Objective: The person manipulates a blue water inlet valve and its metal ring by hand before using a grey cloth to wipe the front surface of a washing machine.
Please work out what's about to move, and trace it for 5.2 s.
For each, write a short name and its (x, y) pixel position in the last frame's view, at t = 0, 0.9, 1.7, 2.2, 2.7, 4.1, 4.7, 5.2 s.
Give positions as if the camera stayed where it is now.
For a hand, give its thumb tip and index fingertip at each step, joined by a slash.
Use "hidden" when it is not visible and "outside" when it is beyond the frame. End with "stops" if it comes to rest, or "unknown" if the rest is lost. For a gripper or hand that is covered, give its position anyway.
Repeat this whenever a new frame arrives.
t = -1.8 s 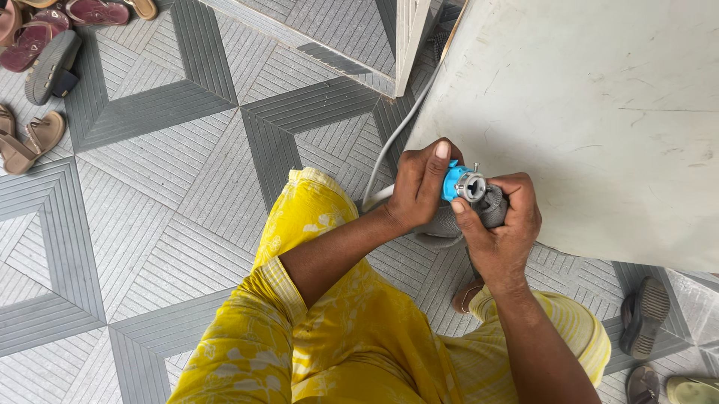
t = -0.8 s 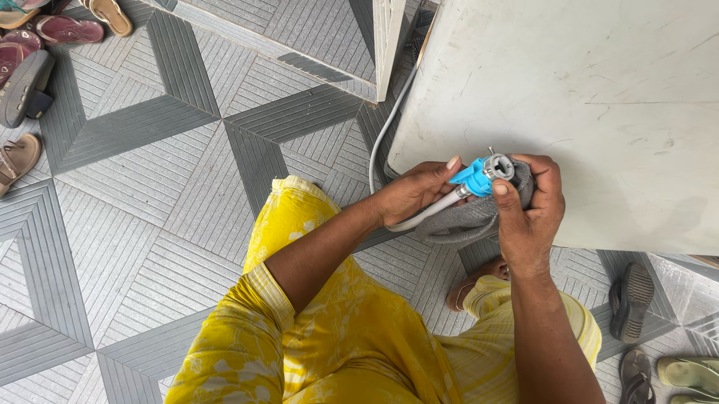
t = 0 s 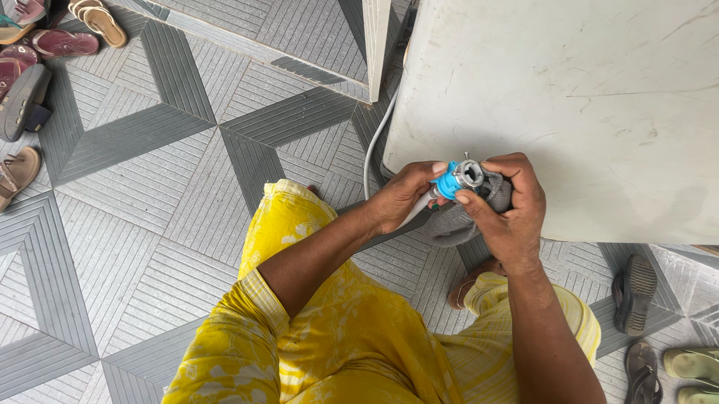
inlet hose with blue valve and metal ring: (455, 181) (437, 180) (440, 188) (433, 208) (435, 211) (450, 164) (449, 183) (450, 184)
grey cloth: (466, 214) (449, 219) (443, 219) (460, 241) (458, 240) (445, 229) (449, 219) (449, 220)
left hand: (442, 163)/(454, 188) (429, 160)/(422, 184) (439, 165)/(435, 184) (435, 177)/(426, 213) (440, 183)/(420, 217) (434, 157)/(438, 176) (433, 163)/(440, 177) (444, 175)/(441, 174)
right hand: (457, 192)/(483, 167) (459, 194)/(453, 180) (468, 192)/(454, 180) (465, 196)/(461, 191) (463, 196)/(457, 199) (468, 176)/(470, 184) (450, 196)/(458, 169) (445, 197)/(457, 176)

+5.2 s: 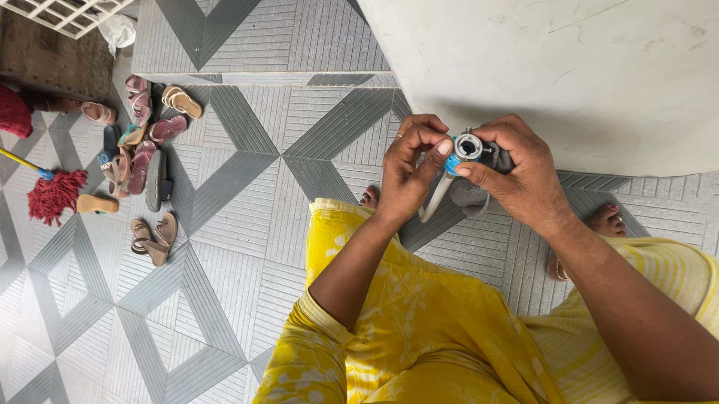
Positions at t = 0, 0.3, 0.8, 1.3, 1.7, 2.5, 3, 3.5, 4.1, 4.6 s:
inlet hose with blue valve and metal ring: (461, 155) (460, 154) (450, 152) (447, 166) (437, 154) (439, 156) (441, 163) (450, 168) stops
grey cloth: (472, 192) (472, 194) (477, 200) (459, 200) (475, 165) (461, 181) (463, 190) (467, 177) (468, 186) (460, 199)
left hand: (449, 148)/(449, 148) (453, 145)/(447, 148) (422, 122)/(458, 135) (428, 137)/(457, 151) (408, 129)/(446, 135) (415, 127)/(447, 135) (425, 130)/(446, 146) (442, 132)/(448, 163) (432, 132)/(444, 156) (431, 134)/(444, 156)
right hand: (458, 170)/(469, 143) (459, 168)/(468, 140) (471, 147)/(471, 124) (473, 153)/(462, 146) (491, 133)/(492, 117) (468, 139)/(469, 131) (468, 169)/(448, 155) (465, 159)/(464, 140) (465, 172)/(457, 161) (464, 170)/(461, 163)

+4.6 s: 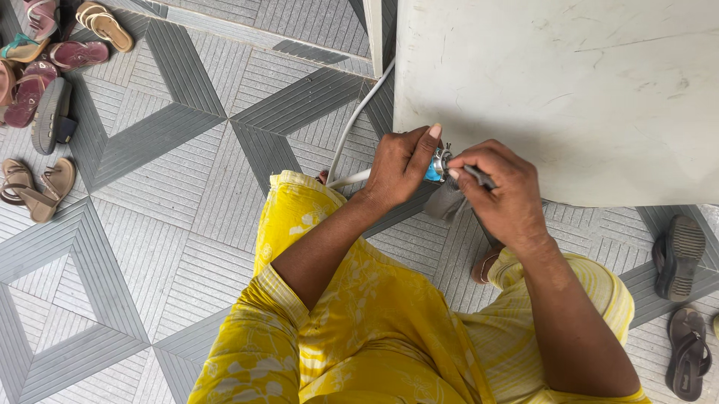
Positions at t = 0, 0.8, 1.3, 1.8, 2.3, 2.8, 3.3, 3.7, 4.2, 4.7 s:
inlet hose with blue valve and metal ring: (436, 167) (443, 140) (436, 149) (436, 149) (424, 133) (423, 133) (449, 148) (515, 135) (508, 147) (483, 140)
grey cloth: (447, 200) (441, 177) (446, 191) (437, 195) (439, 177) (440, 176) (432, 196) (462, 185) (452, 199) (451, 197)
left hand: (434, 130)/(435, 155) (426, 114)/(445, 136) (426, 111)/(447, 144) (424, 116)/(448, 145) (402, 104)/(436, 121) (403, 102)/(440, 109) (424, 123)/(466, 122) (458, 154)/(454, 146) (467, 166)/(463, 151) (458, 149)/(458, 156)
right hand: (456, 173)/(456, 165) (443, 175)/(441, 161) (463, 151)/(464, 143) (449, 163)/(454, 150) (444, 154)/(449, 148) (457, 162)/(452, 159) (442, 168)/(446, 143) (498, 152)/(505, 133) (489, 167)/(487, 136) (473, 153)/(470, 141)

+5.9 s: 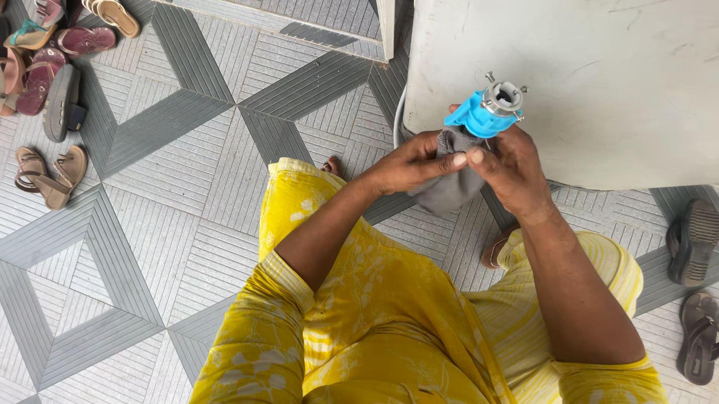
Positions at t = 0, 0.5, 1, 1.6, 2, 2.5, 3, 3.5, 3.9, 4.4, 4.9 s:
inlet hose with blue valve and metal ring: (489, 113) (580, 200) (584, 202) (657, 108) (461, 163) (490, 178) (535, 221) stops
grey cloth: (449, 183) (406, 162) (485, 209) (395, 165) (417, 173) (416, 142) (470, 180) (584, 114) (588, 145) (625, 78) (519, 81)
left hand: (464, 164)/(476, 154) (412, 181)/(422, 167) (465, 201)/(474, 185) (404, 173)/(405, 168) (411, 147)/(410, 147) (432, 128)/(425, 133) (472, 157)/(466, 143) (516, 57)/(533, 20) (483, 55)/(500, 19) (560, 105)/(550, 45) (523, 104)/(534, 75)

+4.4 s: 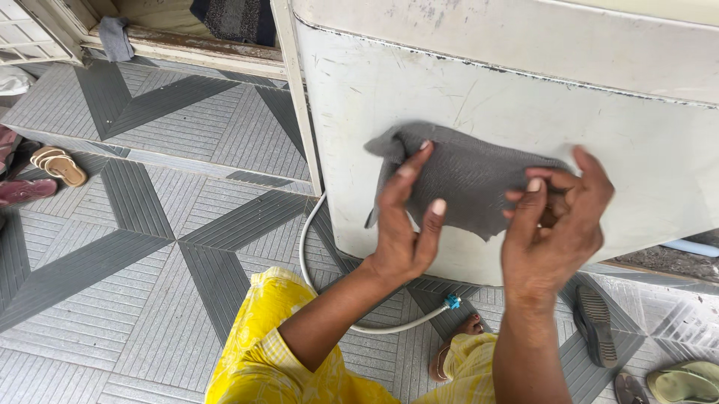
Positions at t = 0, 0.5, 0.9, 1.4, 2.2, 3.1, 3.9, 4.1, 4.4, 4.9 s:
grey cloth: (470, 182) (427, 195) (487, 178) (428, 193) (505, 177) (502, 187) (433, 209) (467, 215) (536, 186) (405, 193)
left hand: (438, 198)/(422, 164) (434, 211)/(436, 190) (490, 220)/(494, 179) (441, 216)/(441, 182) (535, 246)/(534, 180) (493, 228)/(481, 177) (448, 232)/(432, 192) (474, 242)/(468, 202) (526, 236)/(539, 181) (406, 205)/(406, 177)
right hand: (537, 181)/(564, 162) (442, 214)/(446, 201) (503, 212)/(522, 190) (439, 214)/(449, 190) (535, 231)/(585, 189) (495, 209)/(530, 180) (428, 223)/(436, 201) (450, 231)/(469, 209) (516, 228)/(575, 199) (407, 208)/(415, 189)

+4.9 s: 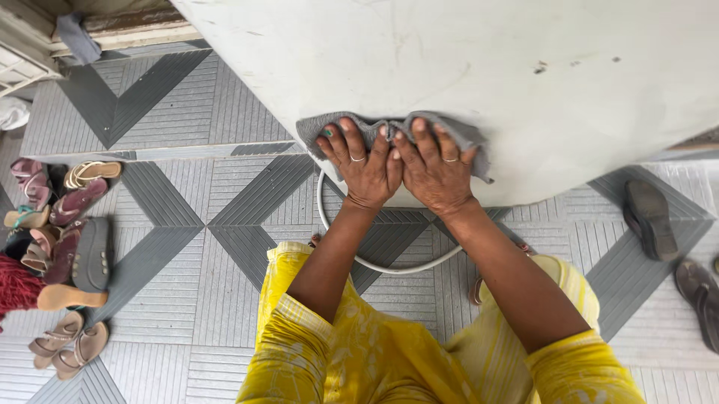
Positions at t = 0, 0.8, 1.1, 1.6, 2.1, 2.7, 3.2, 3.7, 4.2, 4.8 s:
grey cloth: (393, 137) (589, 88) (483, 20) (495, 126) (400, 136) (515, 52) (381, 167) (498, 152) (434, 130) (485, 160)
left hand: (396, 150)/(387, 121) (581, 142)/(572, 66) (477, 53)/outside (494, 154)/(489, 109) (408, 159)/(395, 114) (518, 102)/(512, 32) (388, 178)/(379, 150) (505, 176)/(505, 141) (438, 158)/(433, 108) (496, 181)/(491, 145)
right hand: (402, 152)/(402, 130) (566, 133)/(627, 67) (475, 53)/outside (487, 145)/(525, 111) (404, 146)/(407, 116) (509, 87)/(560, 29) (393, 177)/(390, 157) (502, 169)/(528, 140) (442, 152)/(457, 108) (492, 178)/(525, 145)

